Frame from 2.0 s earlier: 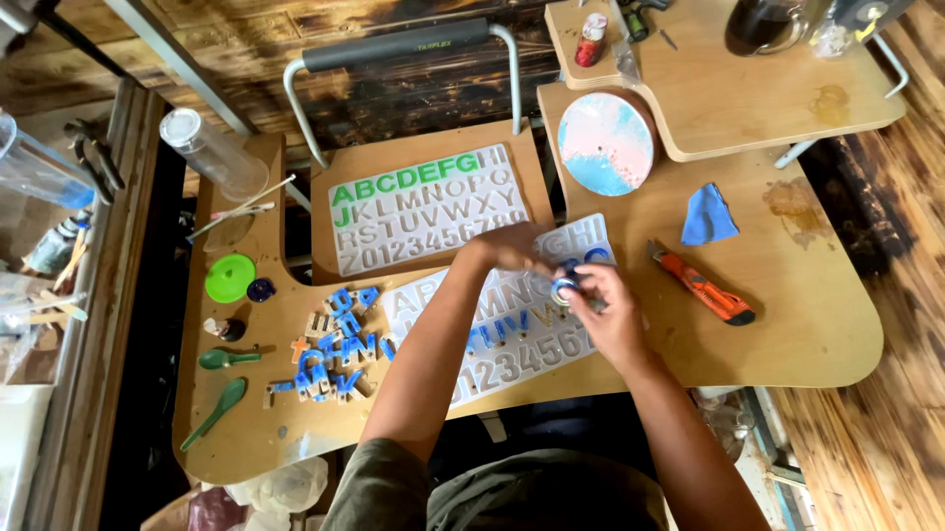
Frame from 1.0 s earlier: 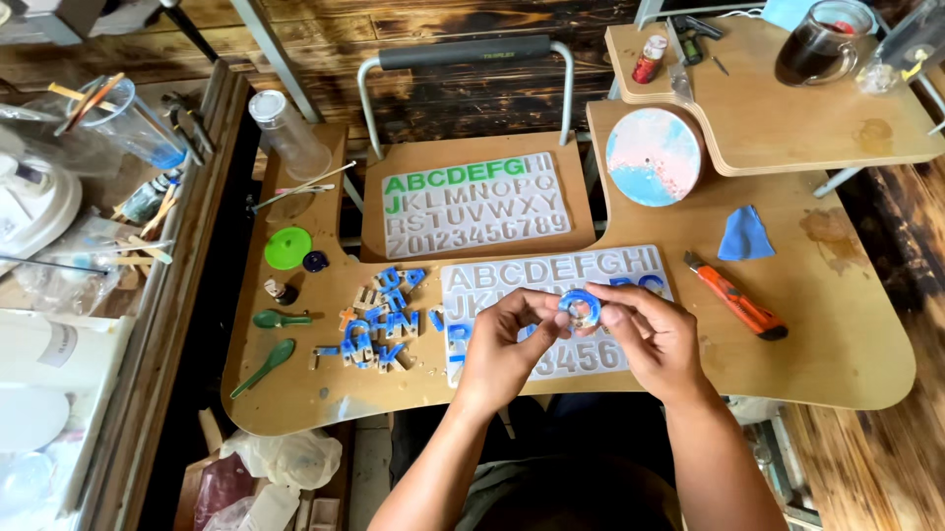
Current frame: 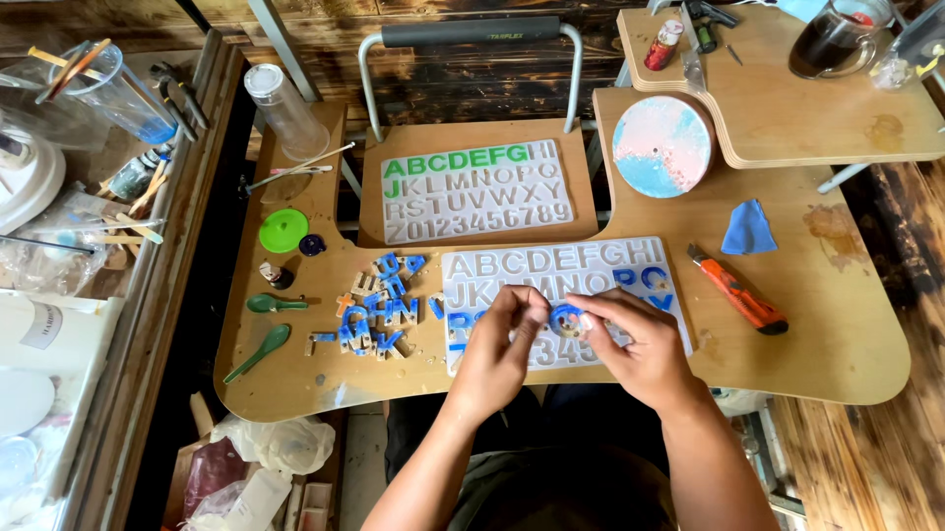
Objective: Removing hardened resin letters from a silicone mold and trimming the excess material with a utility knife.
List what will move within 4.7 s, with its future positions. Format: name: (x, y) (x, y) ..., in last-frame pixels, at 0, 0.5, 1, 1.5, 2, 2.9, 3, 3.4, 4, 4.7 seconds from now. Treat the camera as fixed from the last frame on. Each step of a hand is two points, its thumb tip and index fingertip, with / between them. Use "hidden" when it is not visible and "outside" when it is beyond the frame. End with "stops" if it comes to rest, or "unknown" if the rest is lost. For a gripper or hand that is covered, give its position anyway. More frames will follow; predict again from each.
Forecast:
blue resin letter O: (567, 319) (567, 323) (567, 315) (561, 320) (548, 319) (539, 335) (539, 334) (542, 337) (560, 331) (547, 319)
orange utility knife: (738, 291) (738, 291) (738, 291) (730, 276) (622, 333) (595, 341) (595, 344) (597, 341) (621, 325) (609, 337)
left hand: (538, 311)/(545, 311) (554, 322)/(549, 316) (555, 324)/(555, 322) (561, 326)/(563, 285) (576, 339)/(561, 292) (570, 354)/(558, 315) (571, 356)/(558, 311) (571, 354)/(562, 319) (564, 351)/(549, 287) (547, 313)/(559, 282)
right hand: (587, 317)/(569, 297) (586, 332)/(582, 310) (623, 308)/(625, 280) (734, 296)/(740, 267) (607, 348)/(589, 311) (578, 358)/(569, 314) (578, 366)/(572, 321) (578, 361)/(572, 317) (590, 324)/(594, 336) (578, 329)/(578, 350)

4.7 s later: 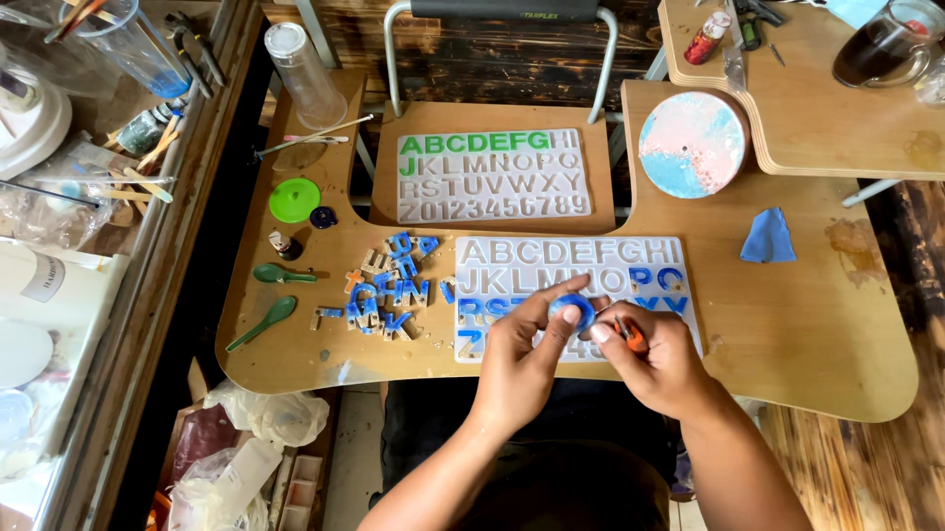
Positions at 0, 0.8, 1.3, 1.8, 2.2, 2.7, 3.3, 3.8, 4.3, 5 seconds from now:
blue resin letter O: (571, 313) (567, 310) (567, 317) (569, 323) (570, 309) (581, 314) (587, 312) stops
orange utility knife: (633, 336) (622, 314) (622, 320) (622, 324) (653, 312) (642, 310) (642, 304) (658, 330) (660, 318) (670, 323)
left hand: (575, 306)/(589, 276) (596, 333)/(589, 298) (597, 334)/(589, 306) (603, 343)/(594, 307) (571, 336)/(583, 273) (576, 342)/(580, 263) (576, 315)/(594, 288) (574, 320)/(576, 304) (576, 317)/(579, 302) (567, 312)/(570, 309)
right hand: (601, 325)/(598, 347) (611, 327)/(600, 306) (610, 337)/(599, 311) (614, 344)/(601, 317) (609, 319)/(611, 303) (604, 313)/(602, 319) (608, 296)/(602, 302) (617, 319)/(603, 306) (616, 313)/(617, 299) (618, 310)/(623, 307)

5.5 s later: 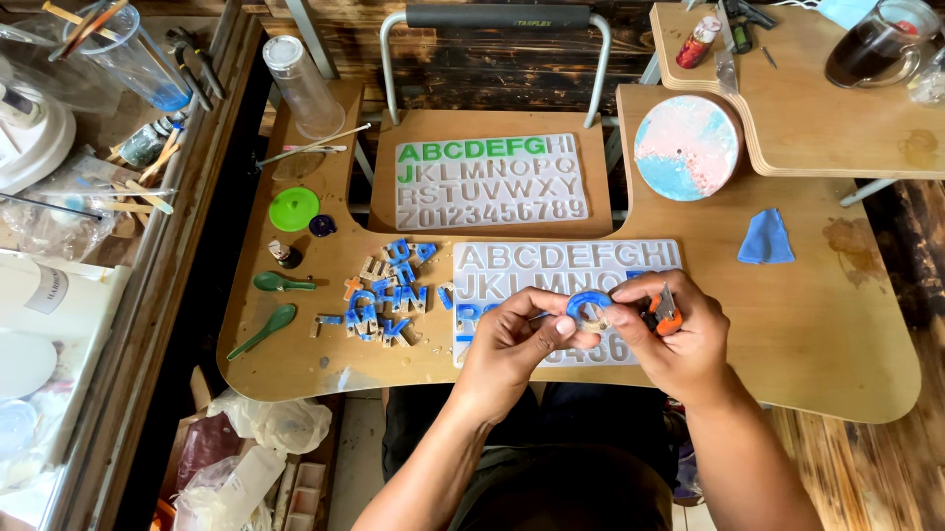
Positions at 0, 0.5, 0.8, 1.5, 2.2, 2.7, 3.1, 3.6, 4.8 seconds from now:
blue resin letter O: (589, 310) (578, 313) (566, 317) (564, 322) (567, 323) (582, 332) (585, 328) (594, 328) (592, 316)
orange utility knife: (666, 314) (641, 300) (623, 338) (614, 334) (618, 329) (641, 331) (643, 327) (655, 328) (661, 322)
left hand: (567, 323)/(573, 309) (562, 320)/(576, 321) (561, 341)/(569, 285) (559, 344)/(574, 292) (560, 343)/(571, 299) (560, 321)/(588, 340) (562, 320)/(581, 338) (567, 338)/(589, 331) (565, 314)/(568, 324)
right hand: (616, 303)/(624, 297) (606, 308)/(618, 281) (610, 348)/(599, 324) (601, 345)/(607, 319) (597, 336)/(611, 313) (593, 339)/(599, 306) (600, 321)/(606, 323) (615, 318)/(619, 322) (616, 301)/(621, 339)

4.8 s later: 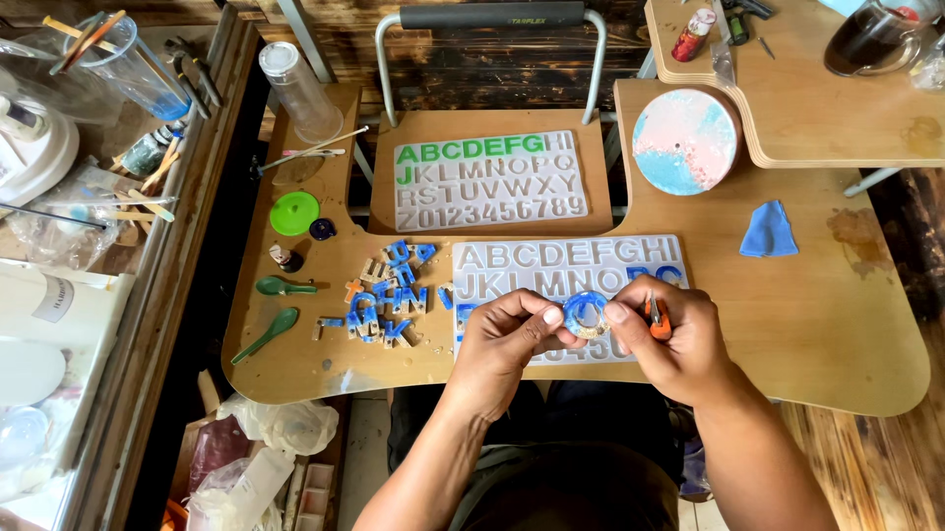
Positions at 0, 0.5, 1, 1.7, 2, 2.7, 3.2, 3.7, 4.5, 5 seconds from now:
blue resin letter O: (586, 314) (584, 311) (449, 299) (414, 317) (400, 325) stops
blue resin letter P: (638, 273) (638, 273) (638, 273) (638, 273) (638, 273) (638, 273) (645, 283) (639, 299) (578, 291) (553, 313)
orange utility knife: (657, 319) (652, 317) (681, 290) (729, 275) (713, 256) (716, 281) stops
silicone alphabet mold with blue letters: (571, 299) (571, 299) (571, 299) (571, 299) (571, 299) (571, 299) (573, 299) (576, 296) (533, 331) (533, 331)
left hand: (560, 313)/(564, 322) (556, 307)/(564, 317) (446, 300)/(445, 288) (494, 293)/(485, 261) (626, 282)/(623, 237) (654, 266)/(646, 254) (646, 267)/(645, 257) (646, 272)/(649, 253) (568, 304)/(571, 280) (551, 331)/(550, 312)
right hand: (609, 299)/(616, 337) (605, 298)/(612, 330) (649, 278)/(672, 304) (722, 281)/(746, 263) (702, 272)/(716, 250) (638, 302)/(655, 293) (640, 295)/(651, 272) (637, 300)/(650, 289) (596, 292)/(593, 282) (577, 310)/(577, 304)

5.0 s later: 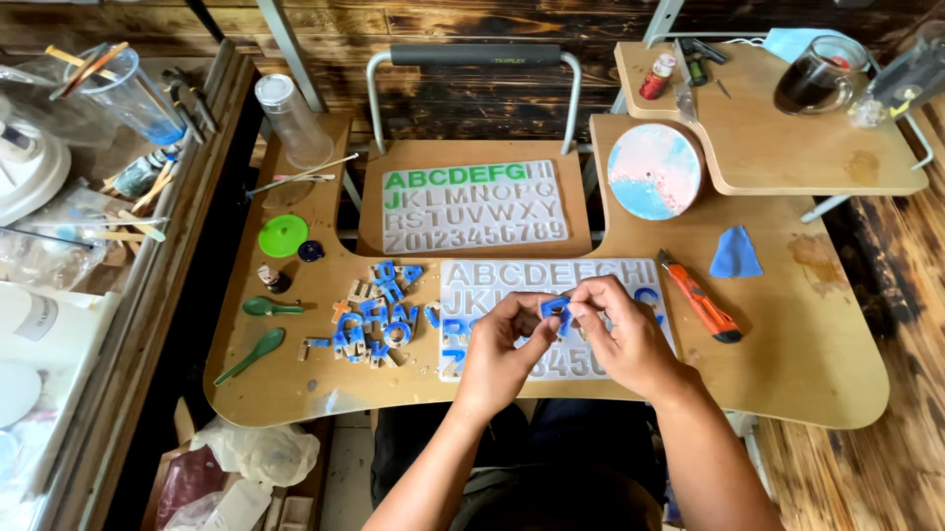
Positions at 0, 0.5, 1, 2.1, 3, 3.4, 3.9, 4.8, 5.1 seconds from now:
blue resin letter P: (555, 310) (549, 317) (547, 329) (560, 340) (565, 360) (566, 362) (569, 365) (566, 376) (570, 339)
orange utility knife: (700, 298) (701, 295) (654, 344) (607, 348) (612, 356) (612, 353) (614, 360) (608, 352) (637, 332)
left hand: (555, 323)/(554, 307) (550, 324)/(537, 323) (565, 357)/(562, 316) (586, 365)/(570, 330) (593, 379)/(581, 347) (593, 373)/(591, 339) (598, 387)/(575, 356) (595, 374)/(577, 378) (571, 348)/(577, 320)
right hand: (578, 306)/(578, 301) (693, 308)/(708, 292) (647, 354)/(632, 323) (599, 372)/(582, 323) (612, 381)/(595, 345) (606, 378)/(591, 338) (611, 383)/(593, 346) (595, 379)/(582, 335) (602, 338)/(597, 319)

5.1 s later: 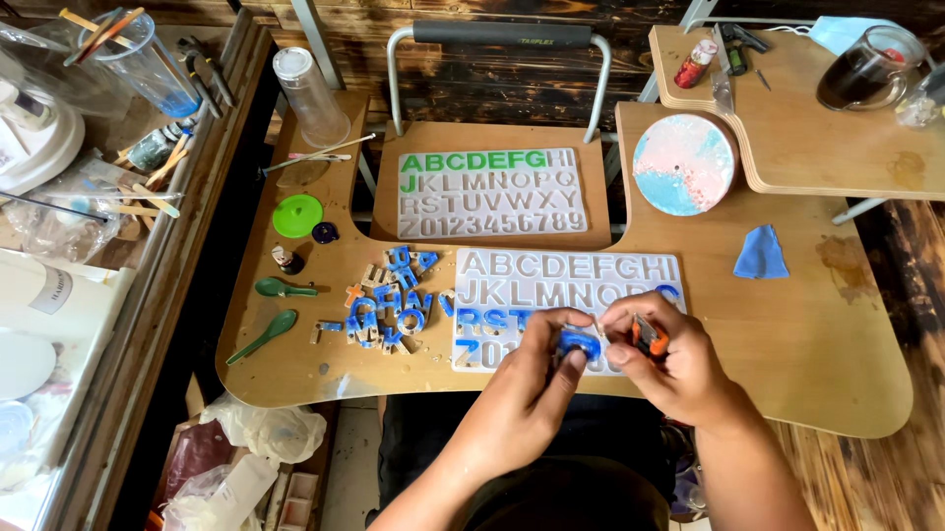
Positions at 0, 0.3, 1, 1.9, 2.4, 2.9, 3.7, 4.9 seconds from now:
blue resin letter P: (579, 345) (589, 337) (587, 328) (572, 325) (573, 326) (576, 329) (569, 327) (558, 337)
orange utility knife: (650, 338) (648, 334) (655, 331) (653, 328) (645, 382) (647, 376) (643, 384) (596, 344)
left hand: (580, 356)/(587, 326) (569, 344)/(588, 319) (570, 347)/(578, 334) (564, 352)/(562, 332) (573, 348)/(581, 303) (573, 342)/(583, 298) (566, 343)/(575, 301) (555, 345)/(568, 313)
right hand: (613, 343)/(608, 323) (610, 331)/(608, 345) (612, 323)/(611, 331) (636, 343)/(629, 325) (616, 349)/(620, 366) (623, 337)/(604, 350) (613, 345)/(571, 332) (603, 359)/(594, 345)

